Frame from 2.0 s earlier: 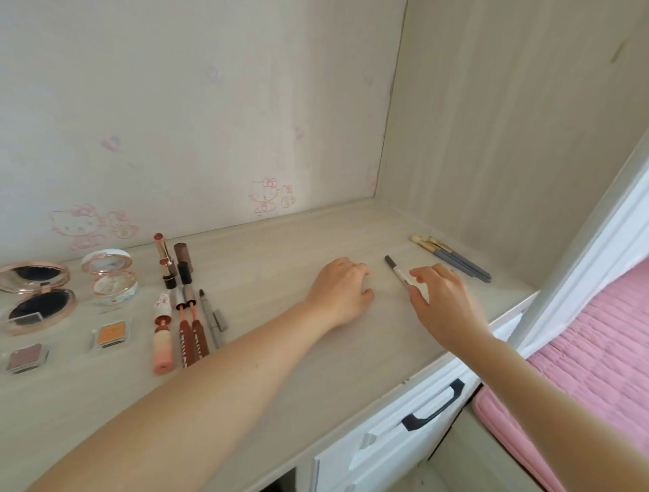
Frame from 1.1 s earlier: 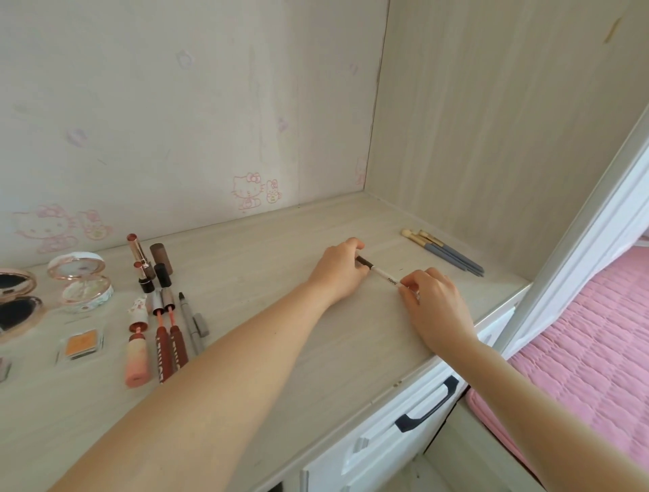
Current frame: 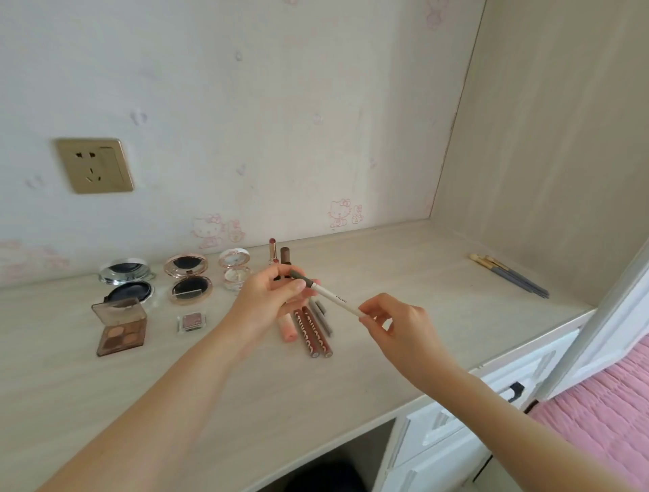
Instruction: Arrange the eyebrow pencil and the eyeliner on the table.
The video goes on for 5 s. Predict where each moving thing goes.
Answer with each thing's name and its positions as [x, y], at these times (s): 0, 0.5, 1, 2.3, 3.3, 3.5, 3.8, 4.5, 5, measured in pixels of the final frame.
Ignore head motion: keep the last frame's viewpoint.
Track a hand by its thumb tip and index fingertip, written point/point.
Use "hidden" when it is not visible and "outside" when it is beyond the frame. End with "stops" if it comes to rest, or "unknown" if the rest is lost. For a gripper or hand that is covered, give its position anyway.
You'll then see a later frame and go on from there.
white eyeliner pen: [334, 298] [254, 322] [217, 327] [226, 365] [219, 359] [221, 355] [233, 339] [325, 308] [336, 314]
gray eyeliner cap: [301, 279] [236, 285] [236, 303] [251, 360] [261, 350] [273, 342] [295, 328] [357, 307] [365, 312]
left hand: [301, 284]/[305, 279] [245, 305]/[253, 298] [227, 321]/[234, 308] [240, 366]/[244, 354] [216, 361]/[223, 356] [214, 360]/[226, 350] [230, 346]/[239, 331] [331, 302]/[334, 295] [351, 302]/[347, 302]
right hand: [364, 318]/[359, 313] [270, 353]/[270, 346] [251, 341]/[249, 329] [265, 360]/[256, 353] [267, 347]/[265, 341] [277, 348]/[274, 339] [295, 334]/[287, 310] [352, 311]/[354, 301] [360, 316]/[362, 305]

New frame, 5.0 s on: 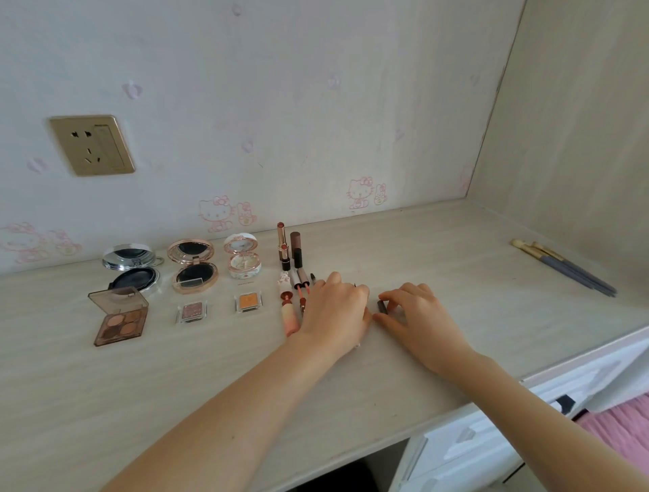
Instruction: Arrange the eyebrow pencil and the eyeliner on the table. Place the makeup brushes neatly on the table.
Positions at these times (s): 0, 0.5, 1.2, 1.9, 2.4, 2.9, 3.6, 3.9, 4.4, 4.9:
white eyeliner pen: [347, 309] [359, 315] [350, 308] [339, 305] [340, 299] stops
gray eyeliner cap: [382, 306] [381, 311] [366, 306] [346, 299] stops
bunch of gray-handled makeup brushes: [567, 267] [567, 267] [567, 267] [567, 267] [567, 267] [567, 267] [567, 267] [573, 269] [545, 276] [535, 276]
pair of gray-handled makeup brushes: [556, 265] [556, 265] [556, 265] [556, 265] [556, 265] [556, 265] [556, 265] [554, 270] [512, 254] [499, 244]
left hand: [365, 297]/[361, 295] [364, 317]/[362, 310] [359, 329]/[361, 317] [351, 324]/[351, 309] [390, 306]/[396, 294] [484, 293]/[492, 284] [571, 279]/[564, 253] [576, 280]/[554, 269] [506, 267]/[511, 271] [487, 251]/[497, 240]
right hand: [375, 312]/[379, 299] [383, 319]/[376, 303] [373, 311]/[363, 299] [359, 305]/[349, 288] [437, 295]/[426, 284] [542, 294]/[532, 285] [604, 266]/[595, 255] [598, 274]/[580, 274] [564, 278]/[566, 297] [566, 276]/[564, 282]

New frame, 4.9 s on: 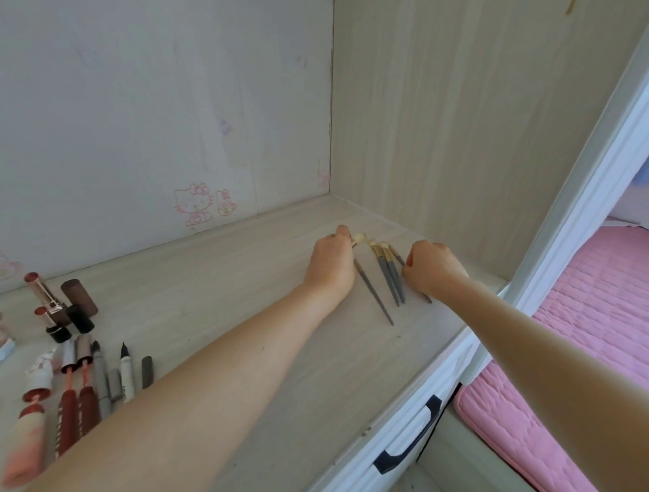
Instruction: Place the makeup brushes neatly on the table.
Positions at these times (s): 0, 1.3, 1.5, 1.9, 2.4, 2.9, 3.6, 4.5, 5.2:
bunch of gray-handled makeup brushes: [390, 273] [403, 267] [394, 265] [367, 262] [366, 276] [257, 324] outside outside outside
pair of gray-handled makeup brushes: [353, 243] [342, 252] [332, 250] [313, 270] [263, 284] [120, 335] outside outside outside
left hand: [337, 256]/[347, 240] [347, 260]/[340, 258] [330, 251]/[334, 253] [327, 268]/[324, 267] [284, 279]/[287, 278] [153, 313]/[158, 315] outside outside outside
right hand: [416, 267]/[415, 274] [393, 260]/[392, 268] [387, 262]/[386, 271] [351, 275]/[369, 270] [355, 283]/[360, 297] [249, 322]/[237, 332] outside outside outside

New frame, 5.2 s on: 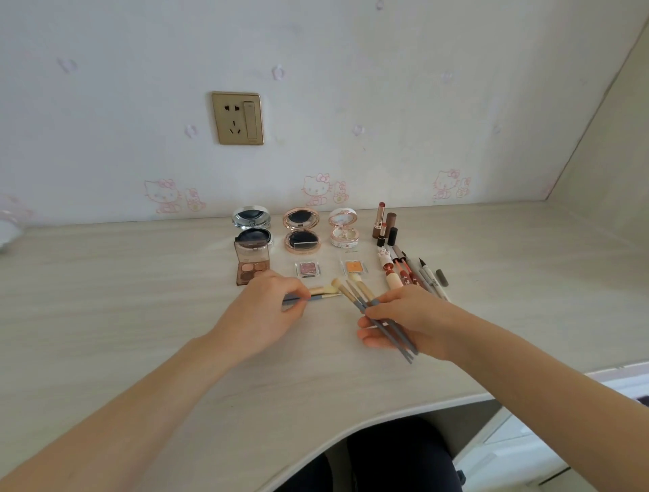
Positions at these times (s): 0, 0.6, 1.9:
bunch of gray-handled makeup brushes: [376, 313] [325, 335] [302, 321]
left hand: [304, 299]/[313, 292] [297, 324]/[306, 313] [267, 331]/[285, 327]
right hand: [365, 315]/[362, 314] [352, 329]/[348, 325] [319, 319]/[317, 319]

